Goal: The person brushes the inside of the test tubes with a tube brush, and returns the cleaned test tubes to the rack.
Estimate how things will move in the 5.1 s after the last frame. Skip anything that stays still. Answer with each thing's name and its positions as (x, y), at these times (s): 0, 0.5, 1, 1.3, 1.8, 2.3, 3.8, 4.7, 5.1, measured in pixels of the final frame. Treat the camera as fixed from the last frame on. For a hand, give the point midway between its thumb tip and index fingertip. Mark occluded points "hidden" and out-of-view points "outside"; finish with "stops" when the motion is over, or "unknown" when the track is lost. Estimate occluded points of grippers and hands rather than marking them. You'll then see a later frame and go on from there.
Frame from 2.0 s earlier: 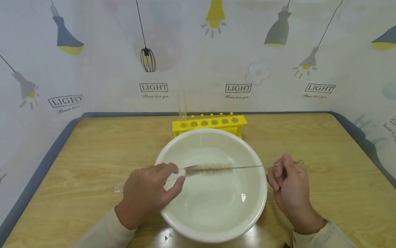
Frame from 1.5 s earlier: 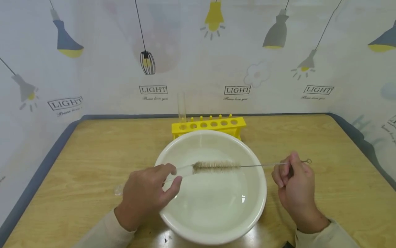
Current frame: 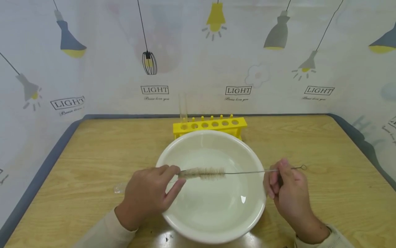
wire tube brush with tan bristles: (235, 173) (230, 176) (226, 178) (223, 181) (221, 182) (223, 180) (226, 177) stops
left hand: (181, 173) (183, 176) (184, 177) stops
right hand: (275, 169) (269, 172) (264, 175) (261, 178) (258, 179) (262, 177) (266, 173) stops

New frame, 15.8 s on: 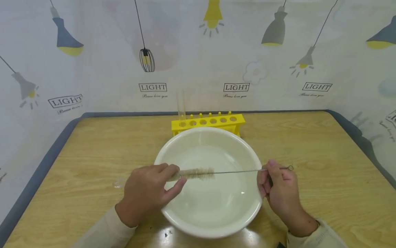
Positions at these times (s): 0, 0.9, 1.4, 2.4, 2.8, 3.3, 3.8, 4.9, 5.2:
wire tube brush with tan bristles: (224, 172) (223, 172) (223, 173) (224, 173) (224, 173) (224, 172) (227, 170) (233, 168) (234, 167)
right hand: (263, 170) (263, 170) (262, 173) (262, 175) (261, 175) (265, 171) (268, 167) (272, 165) (274, 164)

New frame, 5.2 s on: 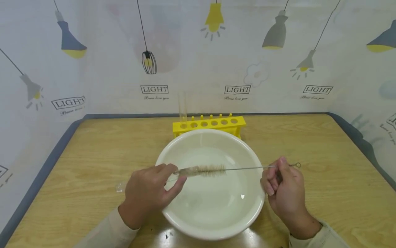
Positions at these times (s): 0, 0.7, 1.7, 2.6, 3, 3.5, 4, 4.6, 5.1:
wire tube brush with tan bristles: (235, 169) (239, 167) (246, 165) (248, 167) (246, 168) (244, 170) (243, 172) stops
clear glass test tube: (158, 178) (158, 178) (159, 177) (161, 172) (163, 138) (177, 111) (190, 102) (190, 111) (190, 116)
left hand: (181, 172) (181, 172) (181, 172) (172, 162) (175, 134) (187, 105) (194, 87) (196, 101) (198, 116)
right hand: (274, 166) (278, 164) (286, 163) (286, 161) (284, 162) (281, 162) (278, 163) (274, 163) (268, 164)

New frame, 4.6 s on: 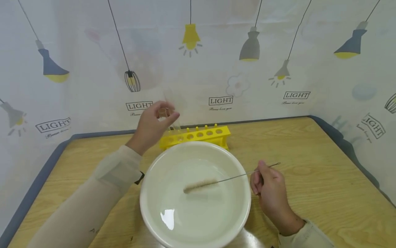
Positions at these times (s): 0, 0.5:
left hand: (179, 113) (182, 128)

